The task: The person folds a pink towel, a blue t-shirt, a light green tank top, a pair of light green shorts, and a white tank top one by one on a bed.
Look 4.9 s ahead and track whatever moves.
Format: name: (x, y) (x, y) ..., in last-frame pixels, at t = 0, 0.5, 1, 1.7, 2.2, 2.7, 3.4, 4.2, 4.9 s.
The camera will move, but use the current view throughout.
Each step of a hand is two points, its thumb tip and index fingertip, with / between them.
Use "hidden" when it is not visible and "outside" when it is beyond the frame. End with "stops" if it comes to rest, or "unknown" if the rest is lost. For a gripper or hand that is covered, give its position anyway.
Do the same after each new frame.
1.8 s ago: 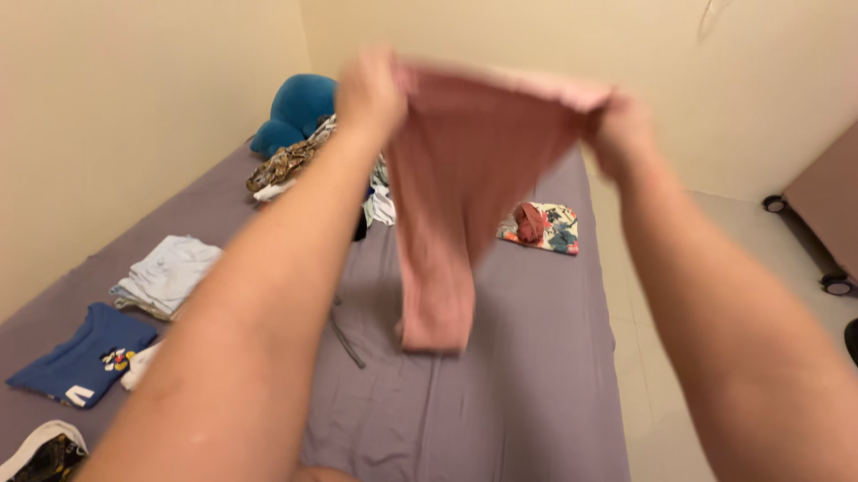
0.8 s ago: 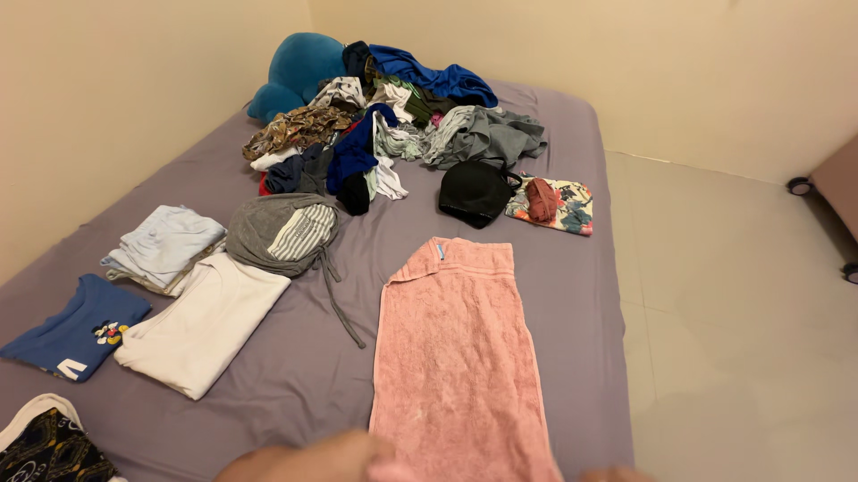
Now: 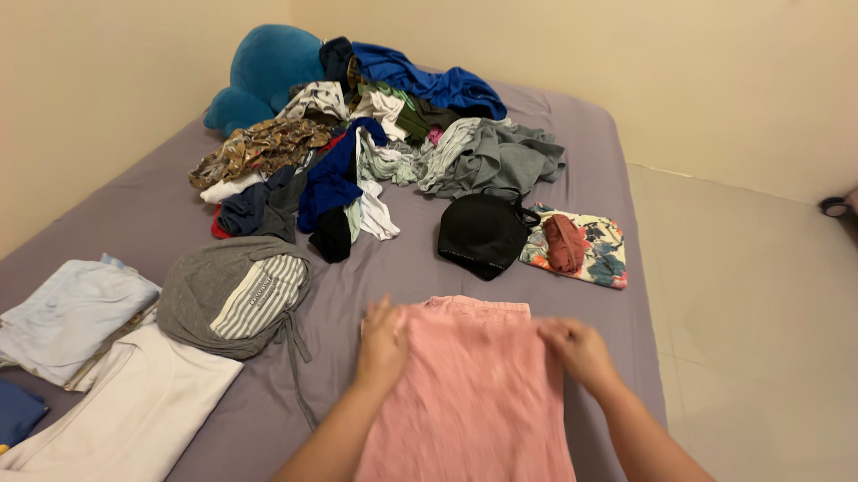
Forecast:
pink towel: (466, 395) (462, 381) (465, 384) (468, 448) (463, 459) (467, 433) (457, 412) (448, 404) (464, 400)
left hand: (407, 328)/(406, 311) (396, 295)/(390, 287) (389, 290)/(390, 284) outside (457, 394)/(461, 360) (408, 342)/(395, 332) (356, 481)/outside (370, 356)/(359, 350) (372, 388)/(359, 390)
right hand: (544, 333)/(547, 332) (523, 303)/(527, 304) (525, 309)/(528, 298) outside (469, 389)/(469, 354) (539, 362)/(549, 348) outside (534, 362)/(538, 366) (559, 400)/(562, 406)

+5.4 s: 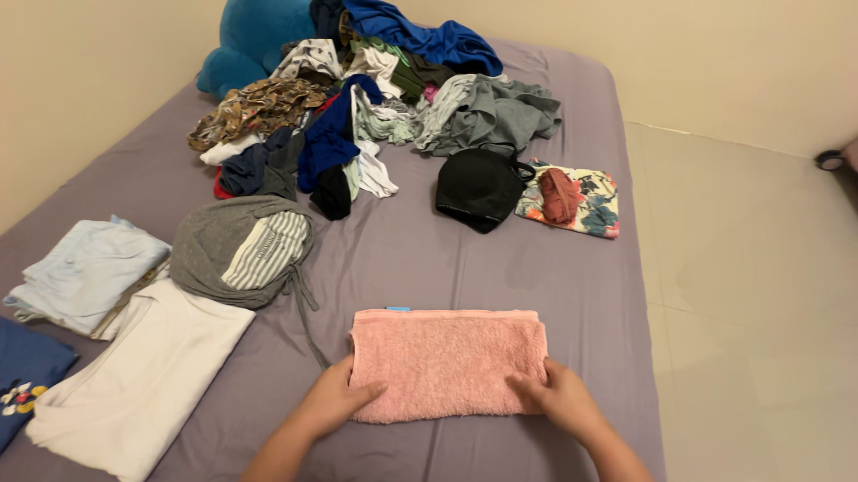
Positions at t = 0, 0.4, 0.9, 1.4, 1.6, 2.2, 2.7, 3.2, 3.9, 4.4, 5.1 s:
pink towel: (449, 364) (462, 393) (455, 443) (457, 423) (457, 423) (457, 423) (457, 413) (455, 363) (458, 362) (448, 359) (433, 225)
left hand: (376, 380)/(371, 360) (349, 458)/(359, 439) (437, 461)/(442, 415) (445, 397)/(448, 360) (417, 385)/(420, 347) outside/(379, 466) (355, 456)/(381, 438) (366, 358)/(357, 368) (442, 360)/(432, 323) (418, 403)/(400, 400) (408, 259)/(411, 242)
right hand: (521, 373)/(528, 378) (587, 463)/(567, 448) (450, 460)/(446, 410) (448, 405)/(444, 361) (491, 364)/(496, 331) (577, 477)/(541, 438) (554, 469)/(537, 430) (544, 364)/(550, 385) (465, 360)/(466, 326) (468, 337)/(463, 293) (493, 261)/(476, 225)

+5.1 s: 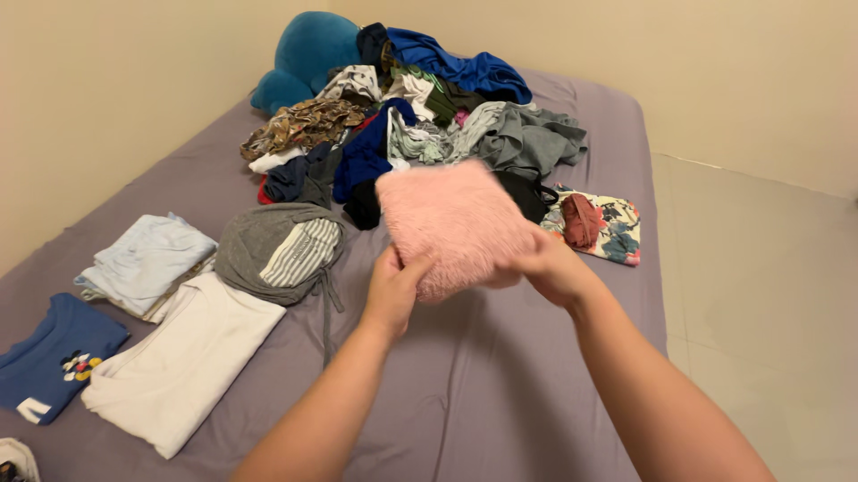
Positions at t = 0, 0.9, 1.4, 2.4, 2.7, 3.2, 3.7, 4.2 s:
pink towel: (453, 228) (462, 388) (471, 391) outside outside outside stops
left hand: (428, 256)/(432, 242) (434, 374)/(416, 378) (458, 393)/(412, 347) outside outside outside (331, 196)/(326, 179) (348, 200)/(335, 174)
right hand: (504, 263)/(491, 231) (489, 388)/(510, 387) (472, 397)/(489, 362) outside outside outside (339, 181)/(330, 152) (367, 182)/(370, 156)

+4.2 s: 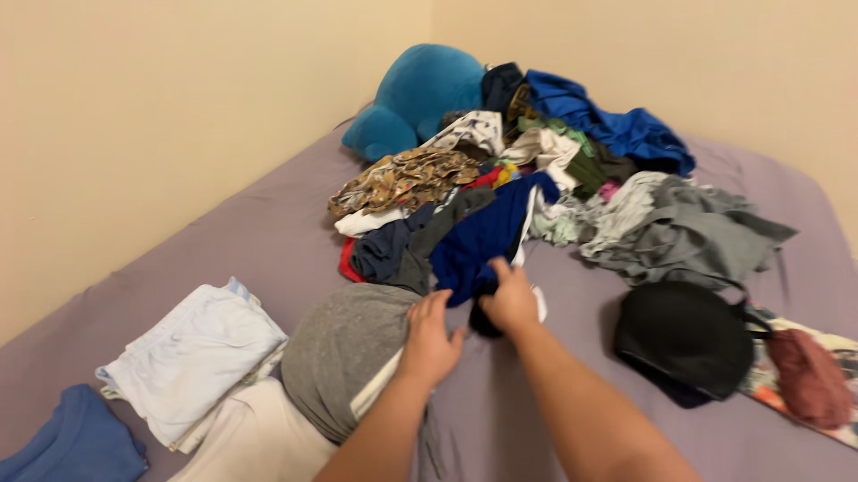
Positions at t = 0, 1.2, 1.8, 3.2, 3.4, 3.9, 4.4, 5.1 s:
blue t-shirt with yellow logo: (483, 241) outside outside outside outside outside outside outside
light green garment: (554, 221) outside hidden hidden hidden hidden hidden hidden
white garment: (536, 303) outside hidden hidden hidden hidden hidden hidden

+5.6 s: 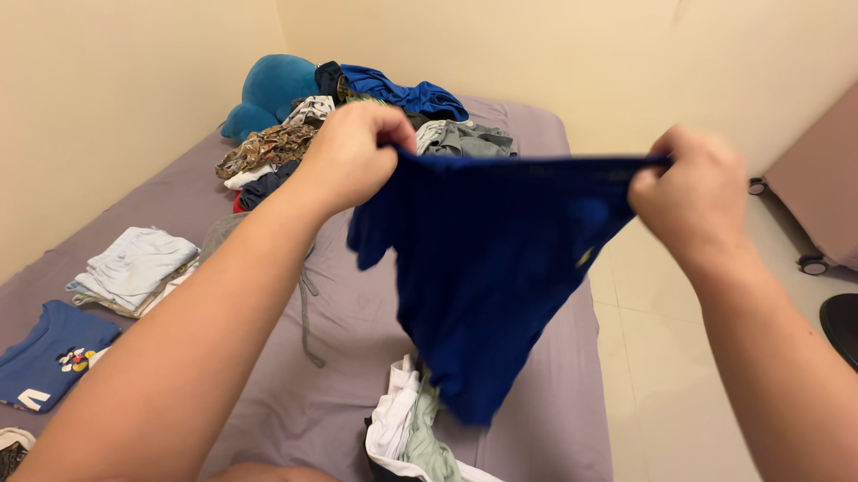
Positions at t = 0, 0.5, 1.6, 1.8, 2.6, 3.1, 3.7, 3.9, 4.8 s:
blue t-shirt with yellow logo: (489, 261) (441, 271) (477, 235) (495, 258) (482, 263) (458, 328) (443, 320) (443, 315) (444, 242)
left hand: (385, 150)/(403, 144) (356, 186)/(354, 179) (336, 153)/(334, 141) (366, 163)/(370, 158) (424, 188)/(429, 190) (347, 337)/(321, 325) (333, 340)/(337, 333) (318, 310)/(327, 298) (313, 171)/(325, 165)
right hand: (657, 164)/(657, 156) (546, 310)/(536, 284) (645, 216)/(629, 216) (611, 223)/(621, 227) (468, 284)/(470, 273) (419, 356)/(414, 347) (565, 360)/(566, 360) (579, 344)/(574, 311) (582, 206)/(575, 203)

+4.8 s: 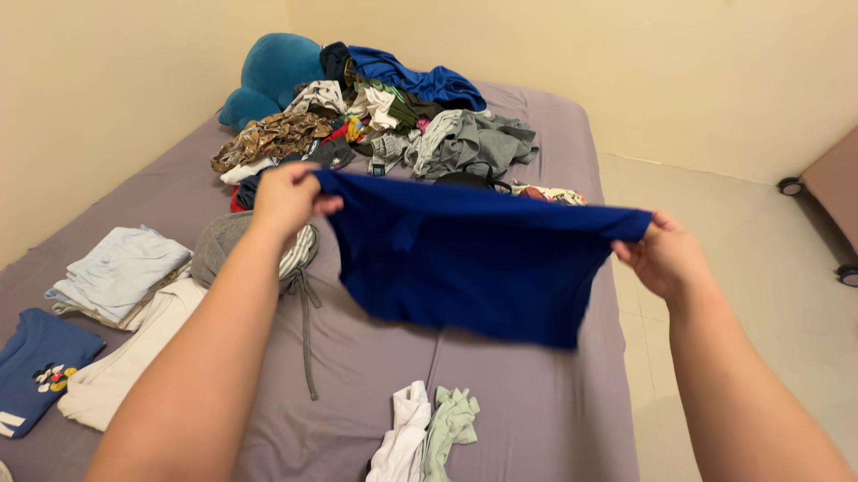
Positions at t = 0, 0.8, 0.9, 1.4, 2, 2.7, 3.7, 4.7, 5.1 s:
blue t-shirt with yellow logo: (469, 257) (461, 340) (458, 333) (458, 316) (456, 300) (458, 285) (454, 327) stops
left hand: (320, 175)/(333, 168) (327, 386)/(334, 376) (328, 355)/(336, 352) (343, 315)/(351, 331) (347, 276)/(351, 287) (345, 269)/(333, 270) (340, 350)/(327, 357) (391, 352)/(383, 317) (403, 251)/(388, 230)
right hand: (630, 218)/(622, 214) (587, 382)/(570, 374) (584, 363)/(573, 359) (557, 344)/(566, 360) (588, 301)/(581, 304) (583, 306)/(585, 322) (563, 367)/(579, 368) (519, 353)/(533, 321) (535, 282)/(528, 256)

